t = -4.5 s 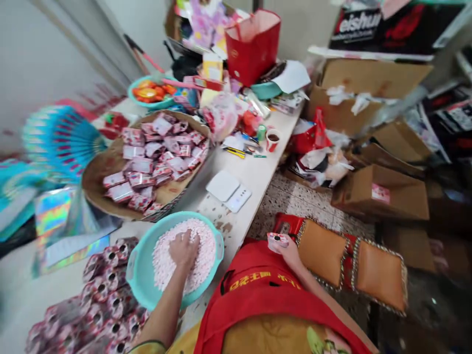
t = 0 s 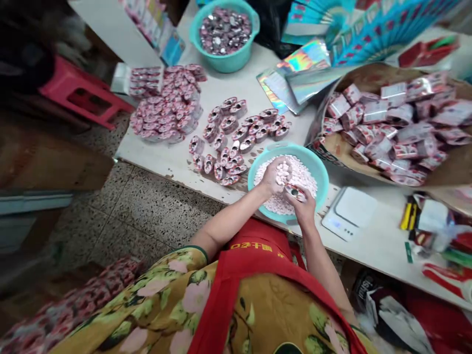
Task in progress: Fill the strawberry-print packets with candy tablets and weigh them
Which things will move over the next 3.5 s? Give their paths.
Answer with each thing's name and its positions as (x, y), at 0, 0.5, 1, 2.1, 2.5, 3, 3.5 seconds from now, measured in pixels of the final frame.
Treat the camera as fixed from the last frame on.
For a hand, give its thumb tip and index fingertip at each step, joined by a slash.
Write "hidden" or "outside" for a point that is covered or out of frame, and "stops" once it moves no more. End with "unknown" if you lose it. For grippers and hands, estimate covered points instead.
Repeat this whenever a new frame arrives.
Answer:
strawberry-print candy packet: (296, 193) (302, 190) (308, 185) (306, 185) (301, 184) (312, 202) (372, 214)
left hand: (287, 157)/(287, 165) (303, 161)/(298, 170) (311, 161)/(302, 169) (314, 157)/(309, 168) (302, 148)/(301, 160) (293, 181)/(292, 184) (298, 183)/(289, 173)
right hand: (286, 194)/(293, 187) (292, 191)/(295, 181) (295, 190)/(301, 179) (296, 189)/(299, 179) (292, 187)/(295, 178) (305, 205)/(309, 195) (368, 212)/(372, 210)

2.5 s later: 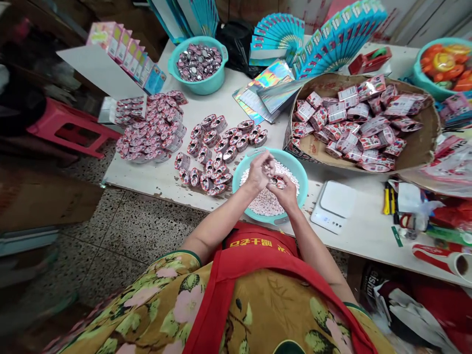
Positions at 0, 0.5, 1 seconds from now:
strawberry-print candy packet: (277, 181) (289, 195) (349, 201)
left hand: (268, 147)/(271, 158) (273, 180)/(273, 183) (279, 182)/(271, 175)
right hand: (268, 184)/(272, 176) (282, 199)/(286, 190) (344, 200)/(350, 198)

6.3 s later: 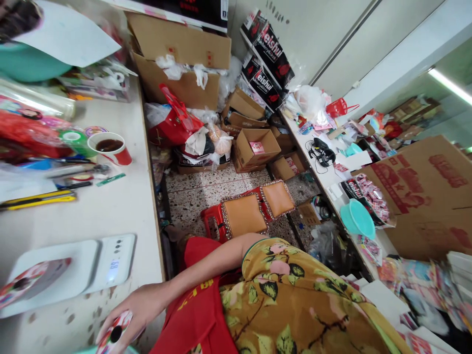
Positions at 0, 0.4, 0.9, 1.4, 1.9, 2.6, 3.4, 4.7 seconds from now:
strawberry-print candy packet: (114, 332) (70, 339) outside outside outside outside (39, 341) outside
right hand: outside/(102, 348) outside outside outside outside outside outside/(31, 345) outside

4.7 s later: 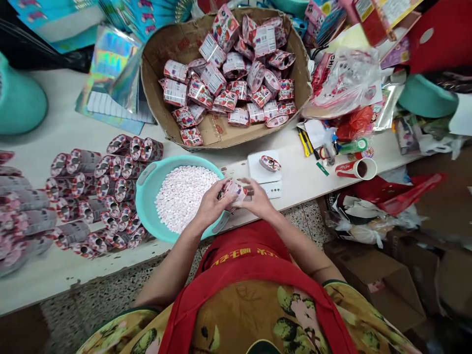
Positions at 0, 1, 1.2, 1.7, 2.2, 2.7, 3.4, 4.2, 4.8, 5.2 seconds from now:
strawberry-print candy packet: (270, 163) (270, 163) (270, 163) (270, 163) (270, 163) (270, 163) (269, 164) (246, 164) (251, 211) (254, 207)
strawberry-print candy packet: (235, 191) (220, 207) (229, 219) (253, 220) (273, 207) (282, 205) (288, 202) (276, 170) (269, 166) (269, 166)
left hand: (234, 193)/(231, 179) (198, 196)/(199, 191) (195, 196)/(197, 198) (201, 198)/(202, 195) (217, 186)/(219, 182) (205, 195)/(205, 193) (261, 171)/(263, 172) (253, 169)/(251, 159) (249, 211)/(254, 203) (250, 207)/(255, 202)
right hand: (238, 199)/(245, 180) (216, 223)/(222, 206) (223, 233)/(230, 214) (248, 231)/(252, 217) (267, 213)/(272, 204) (276, 211)/(282, 202) (281, 208)/(287, 200) (271, 176)/(279, 169) (295, 189)/(296, 187) (288, 183)/(293, 179)

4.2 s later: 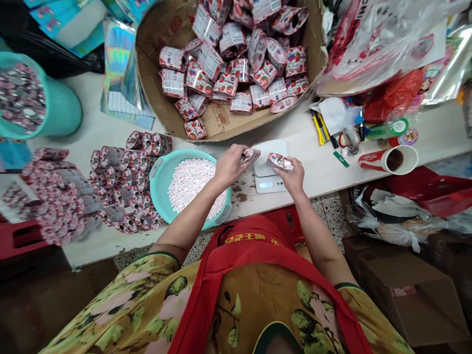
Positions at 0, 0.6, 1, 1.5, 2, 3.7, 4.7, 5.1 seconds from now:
strawberry-print candy packet: (249, 155) (253, 204) (257, 200) (265, 181) (223, 202) hidden hidden hidden
strawberry-print candy packet: (280, 162) (273, 157) (273, 157) (272, 157) (211, 184) hidden hidden hidden
left hand: (251, 163)/(249, 152) (246, 206)/(252, 199) (249, 202)/(255, 197) (255, 181)/(260, 178) (198, 216)/(201, 200) (226, 192)/(227, 174) (365, 107)/(357, 104) (334, 119)/(330, 111)
right hand: (273, 169)/(283, 161) (301, 183)/(304, 181) (294, 177)/(300, 172) (267, 164)/(271, 154) (202, 193)/(206, 184) (221, 200)/(229, 192) (360, 182)/(348, 178) (354, 195)/(347, 192)

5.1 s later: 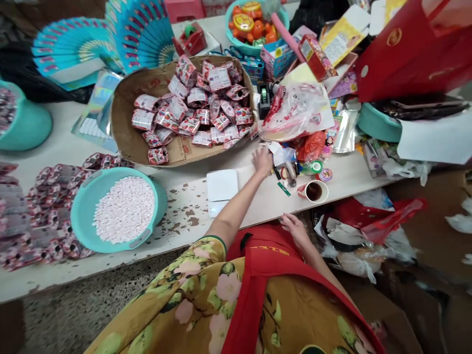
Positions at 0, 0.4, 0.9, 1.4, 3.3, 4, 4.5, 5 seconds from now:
thin white pen-like stick: hidden hidden hidden hidden hidden (303, 241) (260, 192) (262, 191)
left hand: (269, 156)/(268, 151) (270, 168)/(272, 170) (274, 165)/(280, 167) (268, 167)/(269, 171) (268, 207)/(265, 198) (301, 229)/(298, 231) (262, 190)/(257, 190) (265, 194)/(255, 186)
right hand: (283, 219)/(283, 216) (282, 221)/(281, 218) (288, 227)/(288, 225) (283, 241)/(283, 237) (380, 300)/(357, 283) (307, 249)/(306, 241) unknown

